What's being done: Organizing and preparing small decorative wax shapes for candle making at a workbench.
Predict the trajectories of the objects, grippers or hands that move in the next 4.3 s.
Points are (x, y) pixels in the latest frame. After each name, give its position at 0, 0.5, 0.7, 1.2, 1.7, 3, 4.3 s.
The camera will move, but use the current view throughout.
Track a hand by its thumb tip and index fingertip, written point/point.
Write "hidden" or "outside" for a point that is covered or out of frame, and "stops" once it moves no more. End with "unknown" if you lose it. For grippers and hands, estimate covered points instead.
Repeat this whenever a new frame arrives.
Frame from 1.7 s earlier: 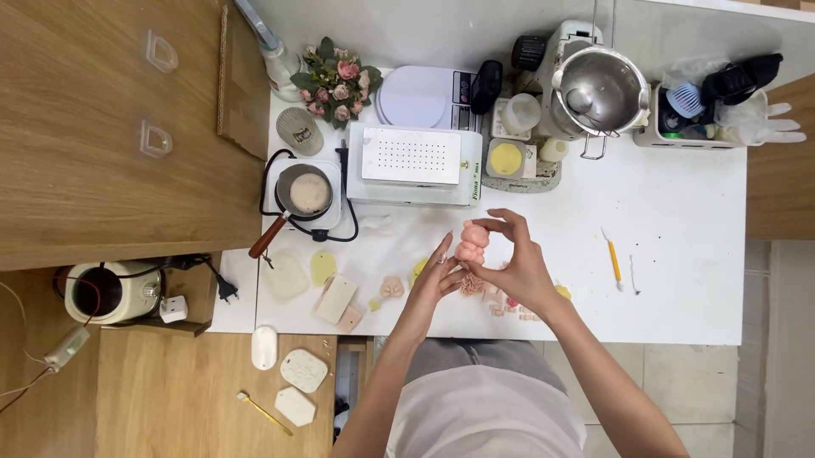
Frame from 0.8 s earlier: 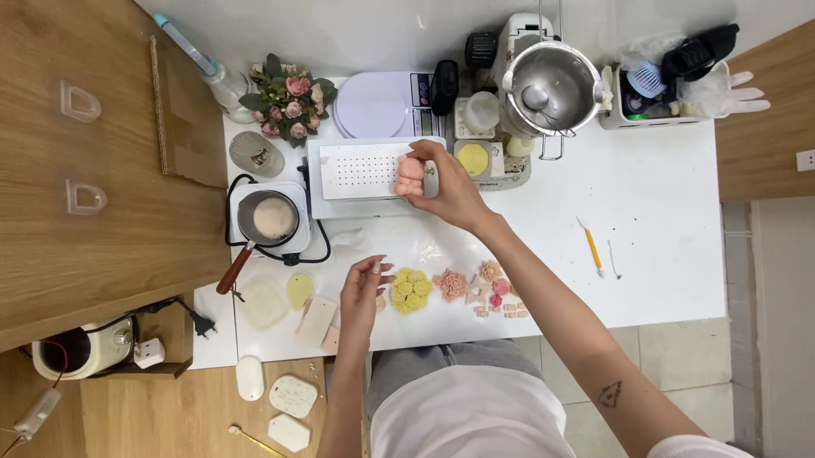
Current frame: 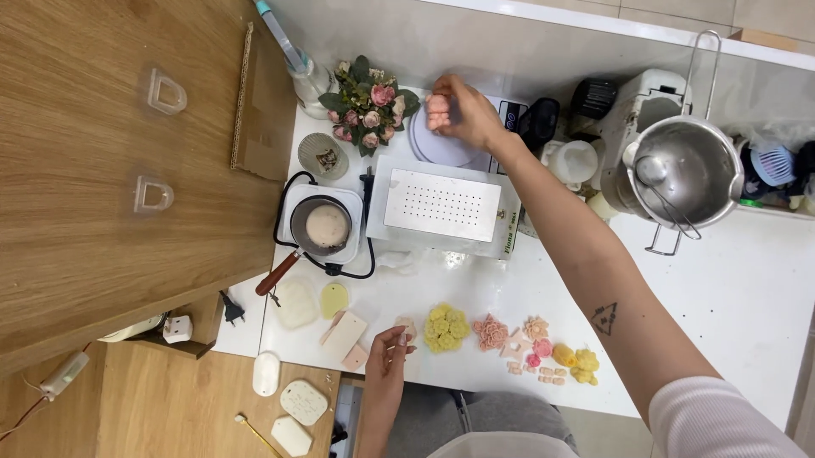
yellow-handled scraper tool: (653, 341) (653, 341) (653, 341) (660, 327) (456, 234) (402, 205) (395, 212)
left hand: (401, 341)/(405, 331) (417, 332)/(419, 323) (433, 329)/(437, 318) (452, 346)/(455, 337) (373, 212)/(367, 188) (365, 188)/(384, 169) (363, 188)/(384, 172)
right hand: (439, 133)/(438, 84) (479, 173)/(484, 139) (577, 285)/(588, 271) (654, 344)/(672, 334) (465, 259)/(465, 233) (405, 225)/(401, 209) (402, 231)/(398, 214)

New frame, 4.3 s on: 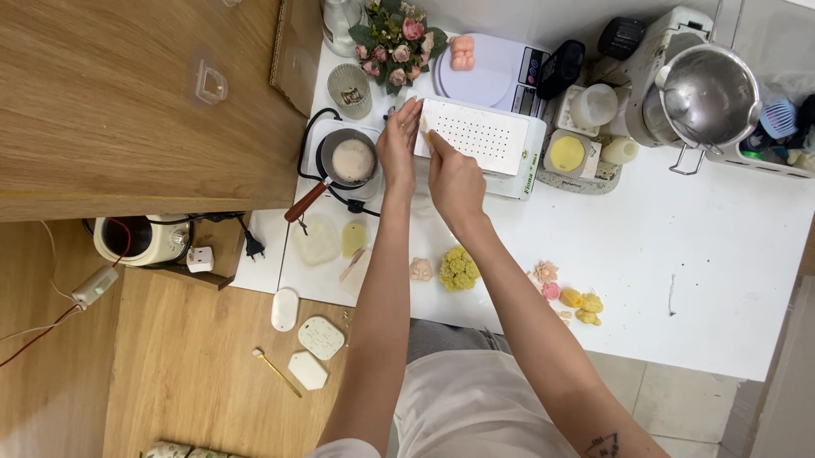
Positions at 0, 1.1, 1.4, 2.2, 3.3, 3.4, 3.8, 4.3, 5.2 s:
yellow-handled scraper tool: (428, 135) (463, 149) (459, 142) (559, 225) (570, 231) (580, 247) (627, 305) (706, 304) outside
white machine with perforated metal top: (478, 144) (478, 144) (478, 144) (467, 149) (482, 190) (488, 209) (519, 278) (616, 297) (749, 226)
left hand: (393, 113)/(413, 100) (348, 142)/(342, 130) (346, 156)/(345, 139) (452, 187)/(486, 98) (474, 210)/(499, 147) (479, 232)/(503, 169) (524, 316)/(530, 245) (647, 345)/(652, 278) (760, 251)/(787, 202)
right hand: (436, 151)/(432, 135) (473, 158)/(467, 140) (471, 151)/(465, 134) (562, 230)/(560, 234) (555, 222)/(534, 230) (563, 241)/(540, 244) (616, 300)/(583, 295) (696, 306)/(655, 308) (808, 248)/(776, 256)

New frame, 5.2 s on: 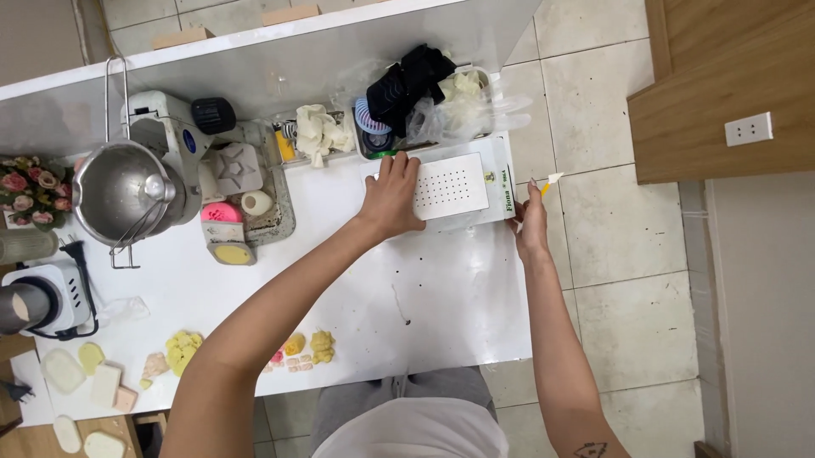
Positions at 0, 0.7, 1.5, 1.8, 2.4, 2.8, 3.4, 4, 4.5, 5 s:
yellow-handled scraper tool: (545, 188) (590, 228) (552, 302) (545, 305) (516, 302) (444, 247) (407, 216) (379, 193) (374, 187) (381, 184)
silicone mold with yellow wax: (232, 253) (232, 253) (226, 228) (228, 224) (201, 209) (210, 205) (222, 219) stops
left hand: (418, 225)/(413, 166) (303, 252)/(249, 235) (250, 237)/(197, 225) (250, 238)/(199, 217) (215, 231)/(178, 188) (228, 228)/(181, 180) (346, 213)/(350, 196) (348, 159)/(372, 144) stops
right hand: (534, 183)/(521, 200) (568, 231)/(568, 224) (527, 306)/(536, 293) (521, 309)/(525, 299) (497, 303)/(495, 302) (441, 263)/(440, 256) (394, 229)/(397, 201) (377, 217)/(387, 200) (368, 215)/(381, 197) (374, 216)/(390, 194)

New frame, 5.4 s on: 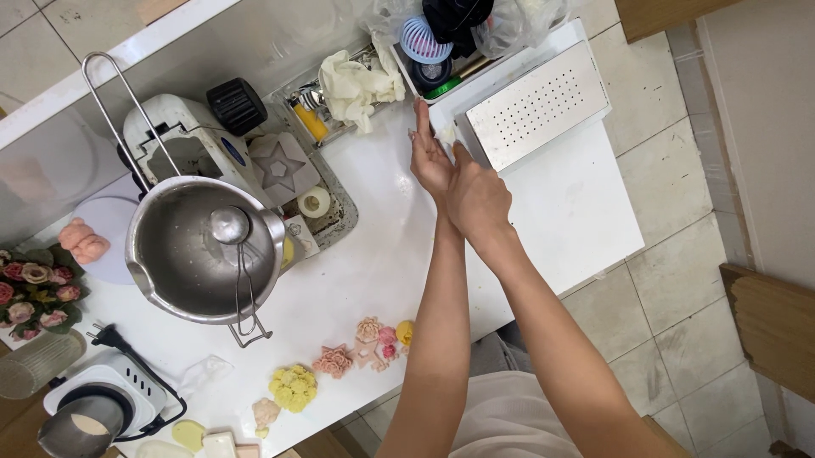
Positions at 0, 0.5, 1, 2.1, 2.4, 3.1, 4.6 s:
yellow-handled scraper tool: (450, 137) (451, 139) (450, 140) (445, 136) (448, 147) (514, 199) (445, 277)
left hand: (412, 132)/(425, 100) (409, 134)/(424, 103) (411, 136)/(427, 104) (408, 140)/(426, 108) (407, 138)/(426, 110) (440, 126)/(421, 118) (40, 415)/(54, 395)
right hand: (455, 176)/(460, 147) (458, 177)/(460, 149) (459, 176)/(461, 147) (456, 174)/(449, 143) (466, 194)/(458, 160) (534, 239)/(523, 203) (478, 306)/(457, 277)

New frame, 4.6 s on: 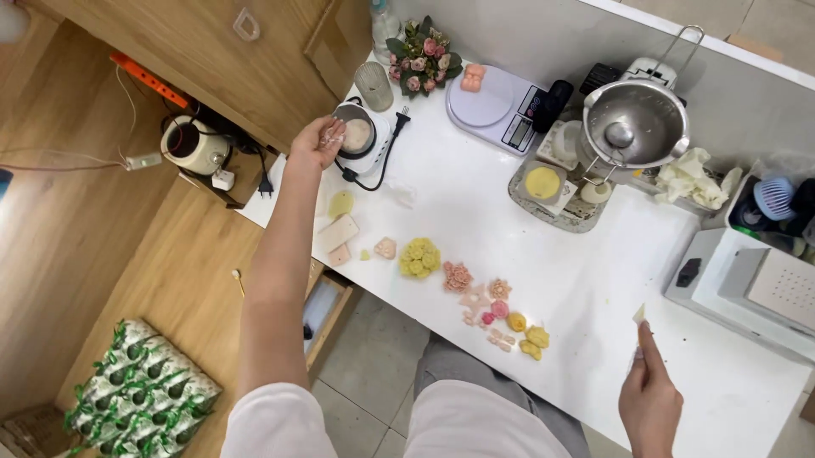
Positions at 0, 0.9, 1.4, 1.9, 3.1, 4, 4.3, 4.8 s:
yellow-handled scraper tool: (641, 318) (351, 122) (334, 112) (343, 118) (332, 111) (336, 99) (433, 173) (627, 322)
left hand: (328, 115)/(338, 117) (314, 87)/(348, 103) (317, 91)/(352, 111) (319, 91)/(350, 119) (307, 81)/(347, 115) (309, 81)/(351, 107) (325, 92)/(337, 86) (374, 140)/(382, 111)
right hand: (641, 358)/(645, 328) (361, 135)/(353, 118) (349, 127)/(339, 115) (351, 126)/(344, 116) (350, 127)/(343, 112) (348, 126)/(344, 104) (364, 136)/(360, 100) (619, 338)/(633, 320)

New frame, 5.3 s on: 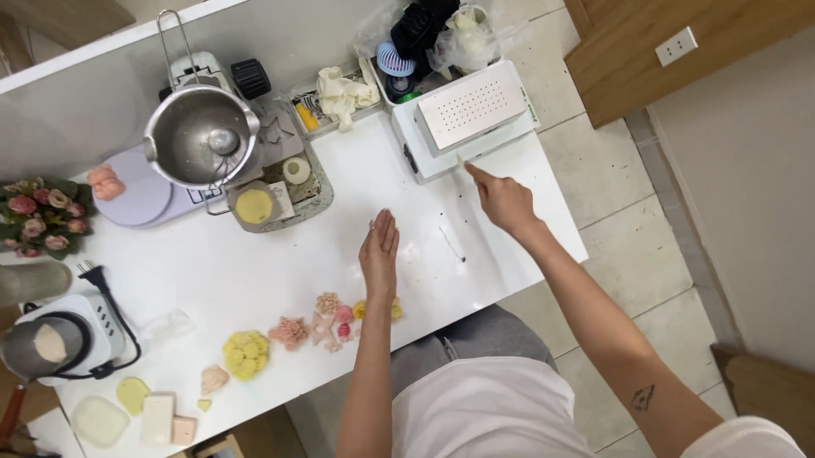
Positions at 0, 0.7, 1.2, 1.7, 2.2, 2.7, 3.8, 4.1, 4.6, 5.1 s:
yellow-handled scraper tool: (463, 165) (435, 170) (479, 164) (434, 175) (435, 173) (441, 170) (446, 169) (396, 212) (105, 358) outside
left hand: (370, 225)/(382, 212) (415, 176)/(414, 161) (412, 179)/(411, 164) (412, 177)/(412, 162) (410, 177)/(413, 162) (427, 172)/(416, 164) (359, 212)/(352, 207) (147, 322)/(145, 310) outside/(41, 343) outside/(28, 347)
right hand: (480, 183)/(467, 167) (451, 193)/(437, 173) (493, 184)/(481, 165) (454, 198)/(440, 176) (454, 194)/(440, 174) (459, 193)/(445, 172) (468, 190)/(451, 174) (415, 231)/(399, 215) (136, 368)/(110, 354) (45, 374)/outside

